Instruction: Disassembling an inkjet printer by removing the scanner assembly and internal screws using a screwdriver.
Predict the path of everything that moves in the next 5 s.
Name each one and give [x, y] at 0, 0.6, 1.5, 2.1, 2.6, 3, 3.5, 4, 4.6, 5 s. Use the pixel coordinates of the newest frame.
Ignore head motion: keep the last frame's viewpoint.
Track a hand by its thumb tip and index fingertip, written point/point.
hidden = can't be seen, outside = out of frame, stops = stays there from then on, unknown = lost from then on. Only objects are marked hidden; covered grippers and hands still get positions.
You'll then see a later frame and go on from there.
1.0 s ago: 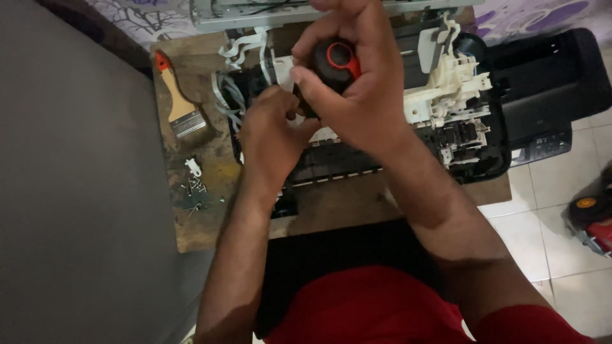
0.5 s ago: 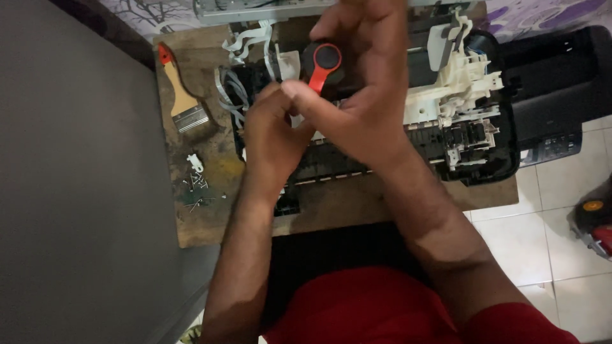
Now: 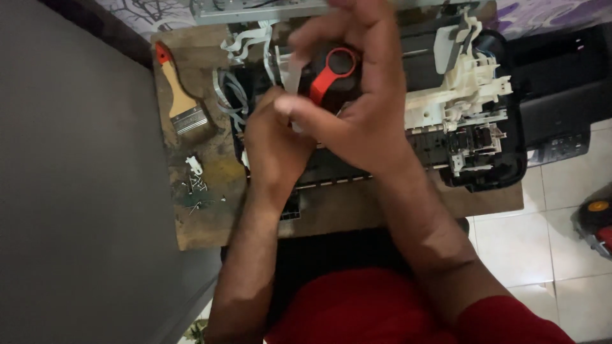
red and black screwdriver: [332, 80] [332, 88] [292, 85] [323, 83] [334, 101] [362, 97] [401, 99] [440, 137] [427, 163] [404, 167]
left hand: [302, 123]/[307, 112] [310, 118]/[308, 121] [298, 127]/[306, 102] [300, 127]/[296, 127] [305, 122]/[308, 121] [325, 131]/[321, 127] [335, 163]/[322, 136] [262, 197]/[264, 190] [206, 203]/[204, 190] [210, 200]/[205, 188]
right hand: [284, 94]/[328, 7] [301, 95]/outside [297, 108]/[295, 30] [289, 119]/[312, 10] [293, 117]/[309, 36] [319, 104]/[351, 40] [349, 103]/[394, 47] [417, 138]/[462, 70] [378, 163]/[440, 104] [364, 167]/[419, 109]

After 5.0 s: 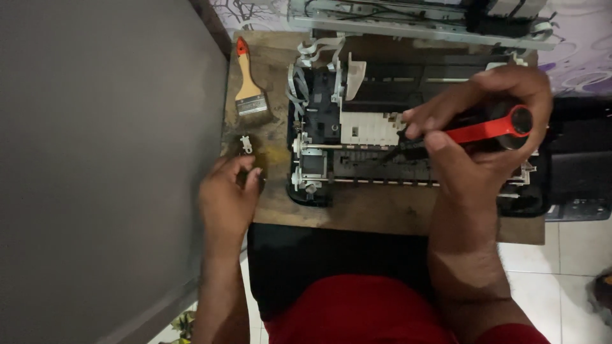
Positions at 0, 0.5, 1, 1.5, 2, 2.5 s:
red and black screwdriver: [463, 133] [337, 46] [332, 38] [327, 43] [326, 41] [330, 39]
left hand: [256, 172]/[255, 161] [329, 107]/[334, 95] [330, 87]/[323, 94] [323, 85]/[321, 88] [324, 81]/[321, 84] [326, 84]/[321, 94]
right hand: [429, 130]/[483, 88] [292, 59]/[313, 22] [296, 47]/[316, 26] [295, 49]/[307, 14] [296, 48]/[308, 11] [299, 45]/[312, 9]

